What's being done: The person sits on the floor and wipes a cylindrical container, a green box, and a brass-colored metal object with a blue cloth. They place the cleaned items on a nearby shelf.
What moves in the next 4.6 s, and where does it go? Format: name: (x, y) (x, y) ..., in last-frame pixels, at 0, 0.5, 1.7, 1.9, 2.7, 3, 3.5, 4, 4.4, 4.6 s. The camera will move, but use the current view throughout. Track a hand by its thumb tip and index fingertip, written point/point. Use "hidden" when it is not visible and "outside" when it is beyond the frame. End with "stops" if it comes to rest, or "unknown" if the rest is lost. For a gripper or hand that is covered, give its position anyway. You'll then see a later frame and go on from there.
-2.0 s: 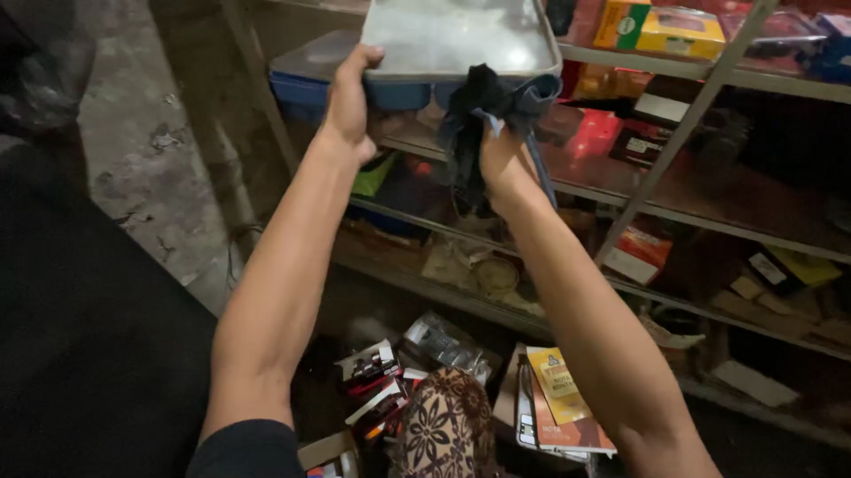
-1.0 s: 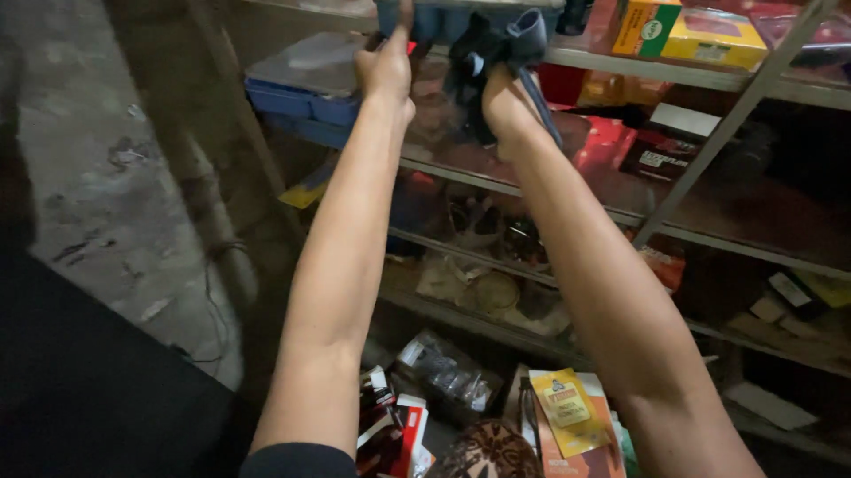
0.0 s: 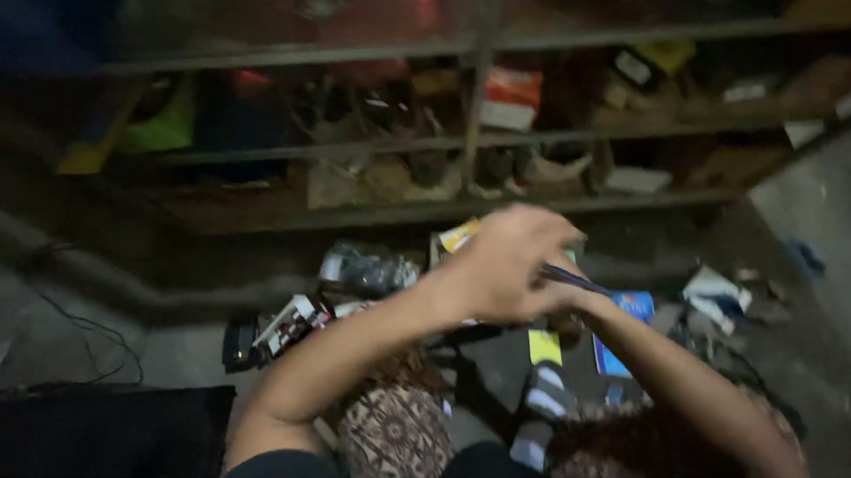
blue and black cloth: (565, 276) (591, 293) (576, 310) (571, 311) (590, 307) (603, 307) (586, 313) (573, 312) (557, 321) (555, 331)
left hand: (574, 295)/(573, 238) (574, 326)/(599, 316) (549, 300)/(534, 294) (548, 293)/(536, 293) (553, 344)/(559, 323) (557, 339)/(561, 309) (567, 339)/(560, 303) (558, 329)/(565, 306) (539, 322)/(557, 305) (532, 321)/(555, 304)
right hand: (514, 284)/(502, 253) (590, 285)/(572, 280) (565, 302)/(547, 298) (565, 312)/(549, 306) (567, 320)/(546, 310) (602, 297)/(553, 284) (565, 305)/(563, 280) (537, 331)/(533, 323) (531, 338)/(528, 314) (559, 330)/(539, 310)

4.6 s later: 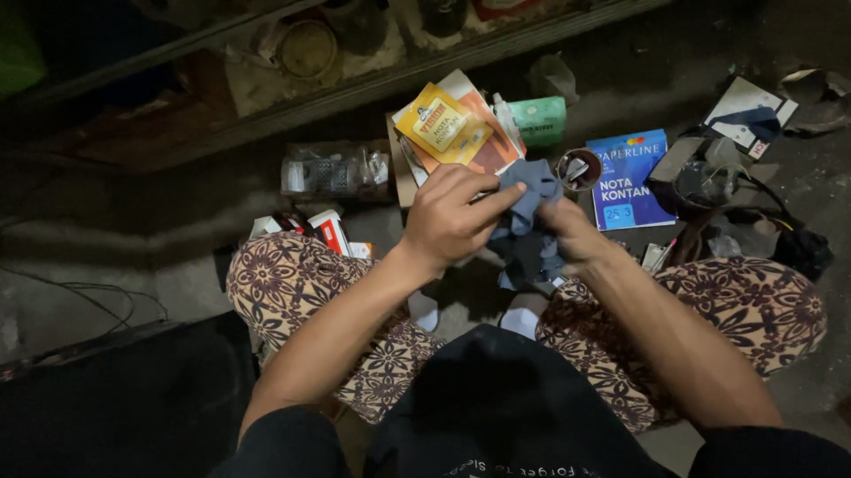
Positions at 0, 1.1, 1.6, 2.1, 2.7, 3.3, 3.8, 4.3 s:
blue and black cloth: (528, 215) hidden hidden outside (729, 128) (419, 209) (459, 109) (414, 171)
brown cylindrical pen holder: (577, 170) (577, 170) (577, 170) (598, 139) (565, 94) (271, 139) (287, 202) (281, 143)
left hand: (496, 210)/(519, 186) (440, 152)/(436, 150) (575, 190)/(550, 153) (589, 176)/(566, 131) (518, 123)/(508, 40) (374, 85)/(376, 55) (382, 112)/(414, 79) (363, 101)/(373, 73)

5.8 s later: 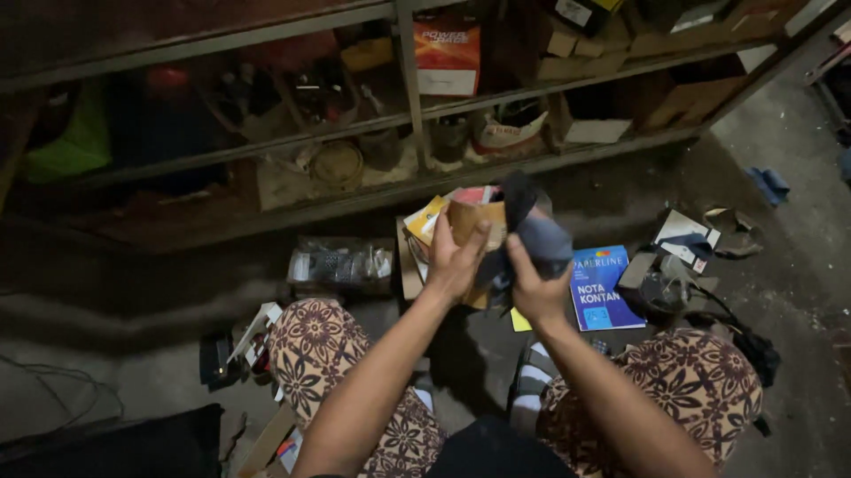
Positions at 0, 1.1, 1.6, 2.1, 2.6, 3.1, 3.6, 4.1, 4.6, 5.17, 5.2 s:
blue and black cloth: (529, 236) (500, 245) (487, 275) (553, 226) (522, 234) (513, 272) (532, 257) (554, 232) (527, 256) (510, 265) (504, 268)
brown cylindrical pen holder: (476, 236) (464, 219) (457, 214) (489, 251) (480, 255) (480, 240) (473, 250) (487, 267) (479, 236) (471, 220) (466, 217)
left hand: (486, 224)/(466, 201) (455, 213)/(446, 190) (432, 205)/(433, 186) (475, 233)/(463, 199) (476, 233)/(467, 206) (466, 220)/(468, 204) (456, 226)/(448, 199) (481, 265)/(480, 210) (490, 265)/(470, 208) (466, 236)/(446, 200) (469, 238)/(447, 199)
right hand: (514, 239)/(525, 220) (469, 269)/(495, 248) (455, 284)/(485, 253) (543, 212)/(557, 196) (492, 231)/(517, 213) (492, 254)/(512, 238) (515, 245)/(524, 237) (542, 227)/(527, 220) (502, 245)/(524, 226) (485, 255)/(506, 238) (481, 257)/(503, 241)

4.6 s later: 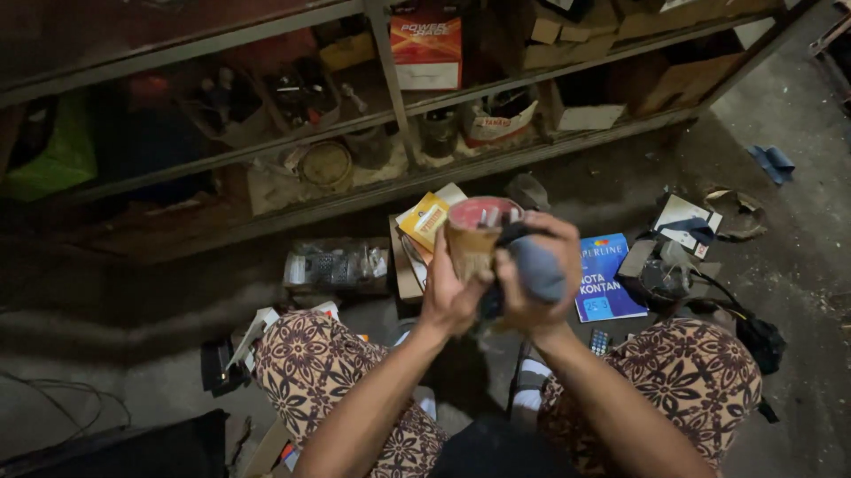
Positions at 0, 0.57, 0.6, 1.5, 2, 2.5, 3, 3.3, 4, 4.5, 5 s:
blue and black cloth: (529, 266) (511, 275) (505, 278) (510, 280) (566, 238) (553, 249) (575, 234) (543, 263) (512, 268) (473, 288) (484, 256)
brown cylindrical pen holder: (479, 244) (470, 226) (465, 224) (478, 242) (499, 273) (501, 261) (504, 273) (476, 250) (430, 232) (382, 217) (396, 220)
left hand: (491, 277)/(469, 213) (465, 244)/(443, 205) (468, 246)/(444, 204) (446, 234)/(450, 212) (500, 268)/(485, 225) (518, 309)/(470, 225) (507, 310)/(479, 220) (461, 265)/(446, 203) (410, 239)/(399, 208) (324, 227)/(363, 185) (346, 236)/(376, 194)
right hand: (503, 255)/(525, 234) (485, 265)/(507, 247) (481, 267)/(503, 251) (494, 265)/(509, 253) (543, 223)/(544, 221) (527, 242)/(546, 221) (554, 223)/(545, 215) (521, 249)/(523, 235) (478, 270)/(493, 256) (465, 257)/(473, 234) (468, 240)/(467, 226)

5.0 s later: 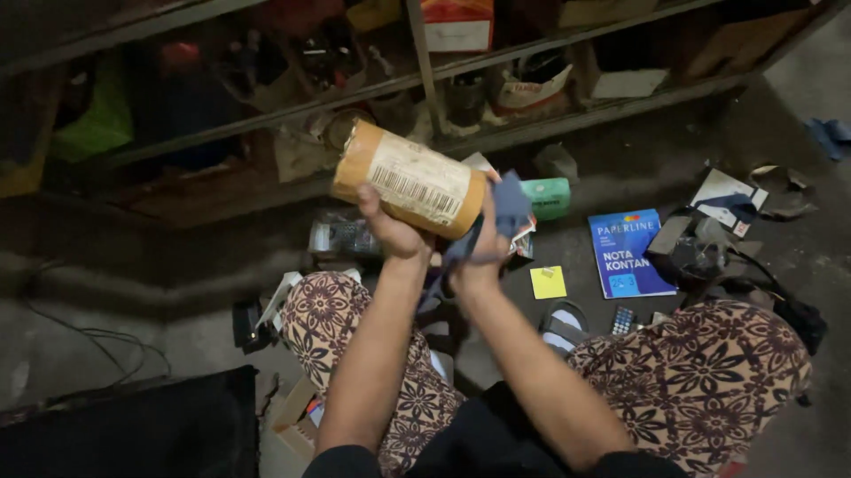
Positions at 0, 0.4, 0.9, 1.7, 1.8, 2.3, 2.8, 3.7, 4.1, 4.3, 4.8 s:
blue and black cloth: (499, 219) (580, 203) (579, 233) (524, 265) (523, 257) (566, 173) (581, 171) (578, 177) (583, 175) (570, 161) (464, 221)
brown cylindrical pen holder: (410, 179) (482, 211) (499, 204) (504, 197) (502, 197) (498, 223) (497, 215) (505, 227) (503, 227) (500, 230) (490, 266)
left hand: (358, 193)/(389, 153) (437, 217)/(440, 165) (465, 192)/(511, 171) (478, 179)/(489, 152) (485, 181)/(483, 155) (451, 186)/(490, 161) (496, 202)/(482, 163) (497, 210)/(498, 172) (509, 233)/(492, 163) (505, 230)/(504, 172) (517, 239)/(510, 193)
right hand: (483, 202)/(482, 189) (582, 179)/(553, 159) (546, 235)/(557, 218) (499, 259)/(511, 252) (498, 252)/(514, 241) (546, 159)/(552, 150) (561, 151)/(554, 150) (567, 160)/(561, 161) (552, 165)/(555, 155) (546, 154)/(545, 144) (472, 239)/(454, 200)

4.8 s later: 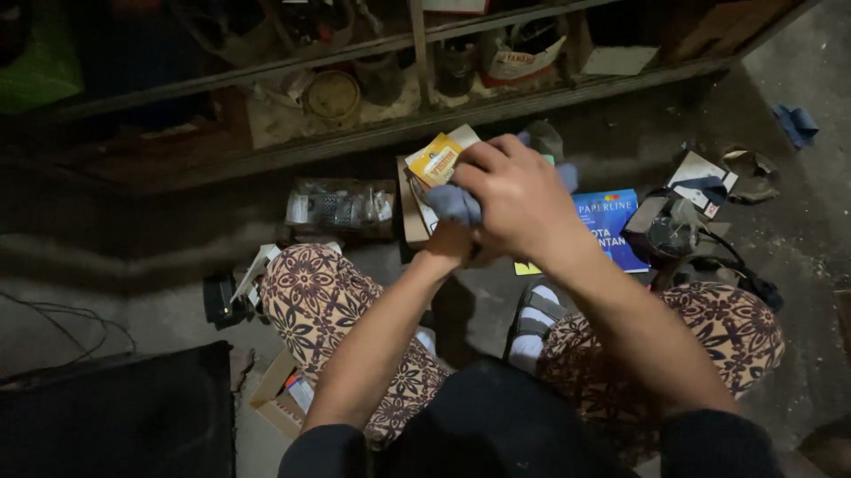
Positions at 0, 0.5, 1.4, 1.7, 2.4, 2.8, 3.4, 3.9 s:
blue and black cloth: (465, 202) (510, 127) (507, 194) (509, 204) (540, 207) (561, 201) (578, 155) (572, 140)
brown cylindrical pen holder: (485, 250) (517, 217) (426, 171) (450, 176) (484, 215) (521, 152) (494, 199) (497, 200)
left hand: (515, 223)/(510, 176) (522, 260)/(509, 183) (426, 186)/(403, 166) (436, 187)/(423, 160) (468, 223)/(480, 122) (491, 170)/(476, 132) (470, 198)/(474, 143) (504, 245)/(485, 146)
right hand: (472, 221)/(456, 179) (486, 138)/(490, 103) (513, 179)/(475, 161) (497, 188)/(471, 173) (526, 213)/(509, 172) (514, 190)/(560, 152) (543, 144)/(561, 113) (544, 134)/(551, 119)

